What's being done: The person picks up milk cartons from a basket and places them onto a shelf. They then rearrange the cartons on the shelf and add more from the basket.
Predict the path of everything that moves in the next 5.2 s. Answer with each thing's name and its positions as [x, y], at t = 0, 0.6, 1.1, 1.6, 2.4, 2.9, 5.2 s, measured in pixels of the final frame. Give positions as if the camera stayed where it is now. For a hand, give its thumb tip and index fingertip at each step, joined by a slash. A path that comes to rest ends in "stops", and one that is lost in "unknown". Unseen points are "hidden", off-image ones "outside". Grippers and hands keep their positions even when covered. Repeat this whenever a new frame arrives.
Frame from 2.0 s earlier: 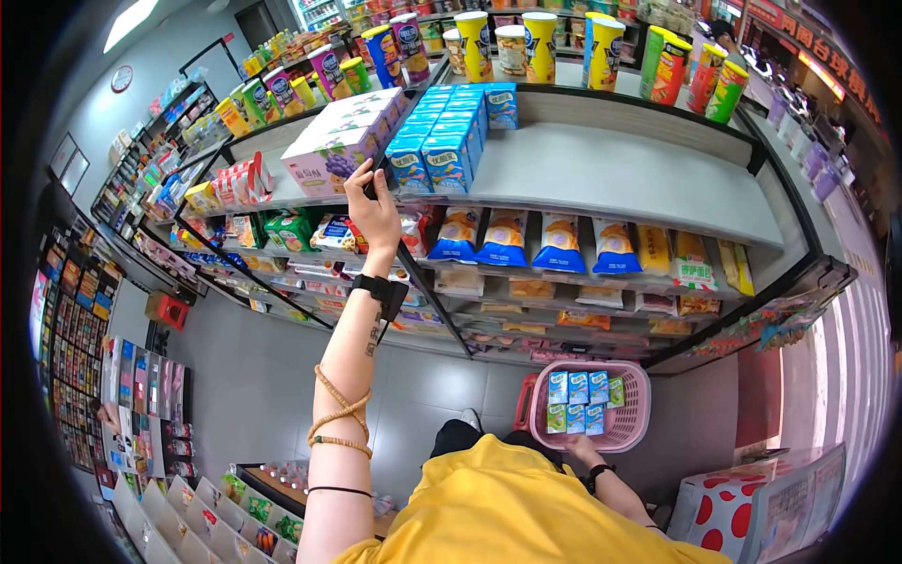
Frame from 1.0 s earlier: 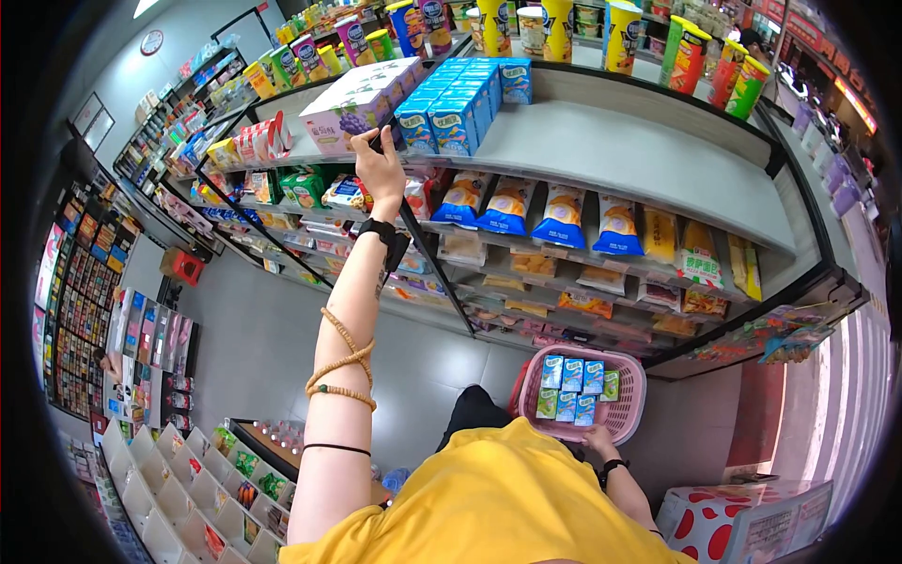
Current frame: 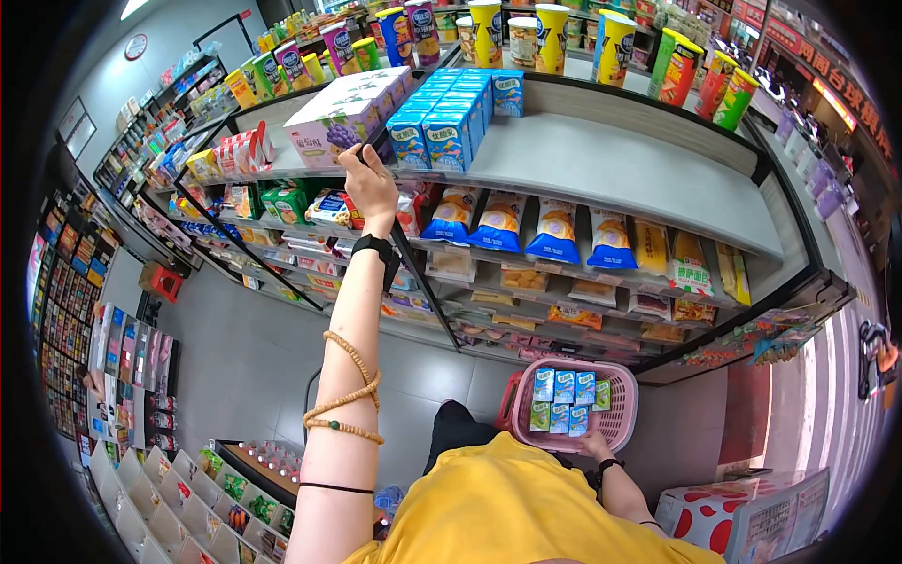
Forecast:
right hand: [577, 439]/[577, 441] [577, 439]/[577, 439] [577, 447]/[580, 445] [579, 444]/[580, 438] [582, 429]/[584, 433] [593, 420]/[595, 433] unknown

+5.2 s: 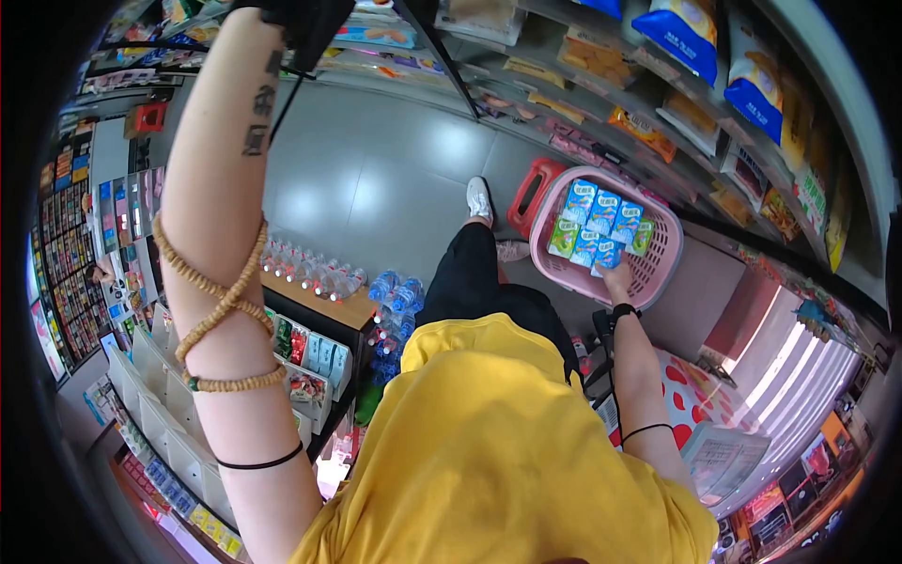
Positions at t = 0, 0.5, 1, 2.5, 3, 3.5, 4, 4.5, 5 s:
blue milk carton: hidden [609, 262] [579, 256] hidden hidden hidden hidden hidden hidden

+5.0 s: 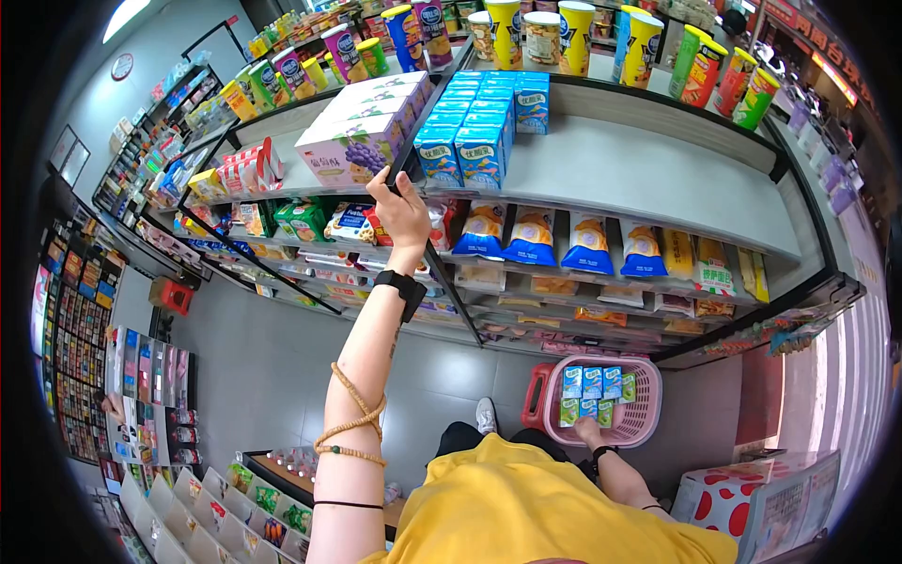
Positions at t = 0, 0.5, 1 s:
left hand: [405, 173]/[387, 169] [405, 168]/[386, 168] [414, 164]/[371, 180]
right hand: [574, 424]/[574, 425] [583, 422]/[584, 423] [589, 426]/[596, 419]

